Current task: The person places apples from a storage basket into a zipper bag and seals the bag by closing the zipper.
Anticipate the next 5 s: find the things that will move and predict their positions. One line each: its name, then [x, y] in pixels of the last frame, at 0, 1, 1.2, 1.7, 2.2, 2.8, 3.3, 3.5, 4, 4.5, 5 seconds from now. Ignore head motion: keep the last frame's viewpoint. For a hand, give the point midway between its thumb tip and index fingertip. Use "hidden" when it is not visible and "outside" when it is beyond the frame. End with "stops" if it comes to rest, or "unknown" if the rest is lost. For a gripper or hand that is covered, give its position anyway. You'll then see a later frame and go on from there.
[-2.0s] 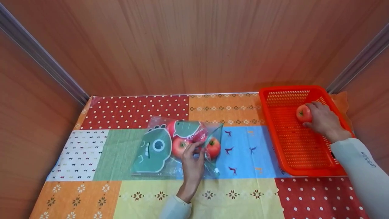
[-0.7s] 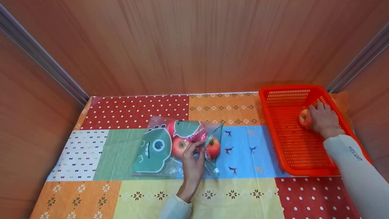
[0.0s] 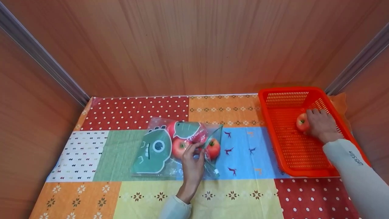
red-yellow apple: [305, 122] [295, 117] [293, 116] [287, 116] [278, 117] [265, 124] [257, 131] [253, 134] [243, 142] [234, 147] [229, 149]
right hand: [305, 123] [293, 120] [292, 118] [286, 117] [279, 119] [265, 126] [256, 132] [253, 134] [241, 143] [231, 148] [226, 149]

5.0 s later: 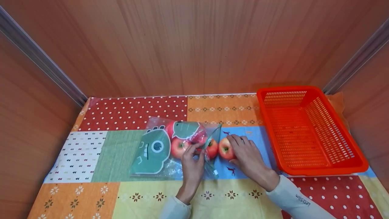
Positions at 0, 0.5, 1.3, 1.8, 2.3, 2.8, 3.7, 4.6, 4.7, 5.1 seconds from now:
red-yellow apple: [228, 148] [224, 148] [219, 150] [217, 149] [213, 148] [210, 146] [206, 148] [196, 146] stops
right hand: [225, 149] [221, 149] [213, 150] [211, 149] [208, 149] [207, 147] [201, 152] [198, 147] stops

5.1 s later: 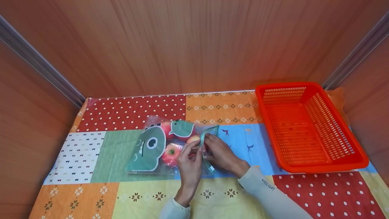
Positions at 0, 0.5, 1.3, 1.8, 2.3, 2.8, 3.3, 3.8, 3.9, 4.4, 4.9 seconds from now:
left hand: [199, 143] [199, 144] [200, 145] [202, 147] [206, 151] [210, 163] [209, 180] [208, 180] [208, 180] [207, 180] [203, 175]
right hand: [199, 147] [206, 144] [215, 127] [213, 127] [214, 127] [215, 126] [215, 125] [215, 125] [215, 125] [215, 126] [219, 125]

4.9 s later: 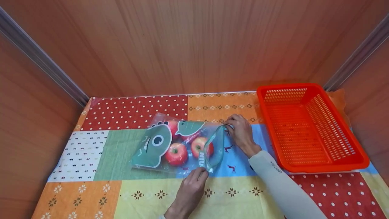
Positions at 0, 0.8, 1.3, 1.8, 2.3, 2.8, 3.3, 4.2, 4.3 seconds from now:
red-yellow apple: [202, 148] [202, 144] [197, 142] [198, 139] [201, 137] [205, 134] [208, 131] [223, 131] [225, 132]
clear zipper bag with green dinosaur print: [179, 145] [188, 141] [193, 139] [200, 137] [206, 135] [210, 131] [214, 127] [227, 126] [229, 125]
left hand: [205, 174] [187, 161] [176, 152] [173, 144] [171, 134] [170, 127] [171, 119] [180, 112] [181, 111]
right hand: [221, 125] [232, 124] [239, 124] [248, 123] [254, 119] [260, 113] [266, 108] [285, 103] [287, 102]

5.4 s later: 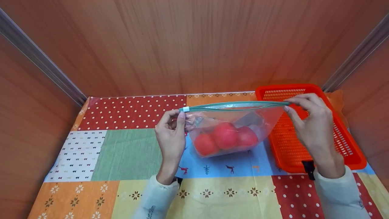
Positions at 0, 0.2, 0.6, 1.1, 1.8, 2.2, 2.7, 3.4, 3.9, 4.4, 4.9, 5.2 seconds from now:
clear zipper bag with green dinosaur print: [230, 128] [230, 128] [230, 128] [234, 128] [240, 128] [229, 129] [225, 129] [229, 129] [229, 130] [228, 130] stops
right hand: [283, 103] [275, 104] [209, 116] [182, 111] [188, 107] [198, 105] [207, 105] [221, 106] [231, 106] [241, 106] [252, 105] [259, 105]

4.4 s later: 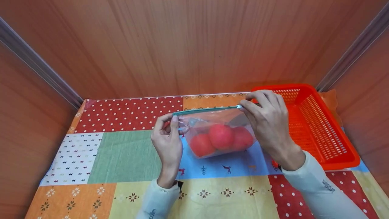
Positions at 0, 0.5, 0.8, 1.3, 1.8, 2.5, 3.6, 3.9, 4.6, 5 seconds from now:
red-yellow apple: [221, 137] [220, 137] [220, 138] [219, 138] [221, 144] [224, 161] [224, 177] [226, 182] [228, 190] [228, 191]
clear zipper bag with green dinosaur print: [224, 130] [222, 130] [221, 131] [221, 131] [223, 138] [224, 155] [223, 165] [224, 169] [225, 174] [226, 175]
left hand: [174, 117] [172, 118] [172, 118] [171, 119] [171, 124] [176, 140] [183, 154] [187, 160] [192, 174] [190, 175]
right hand: [236, 106] [247, 105] [253, 105] [266, 105] [273, 115] [268, 139] [260, 161] [260, 169] [262, 189] [260, 173]

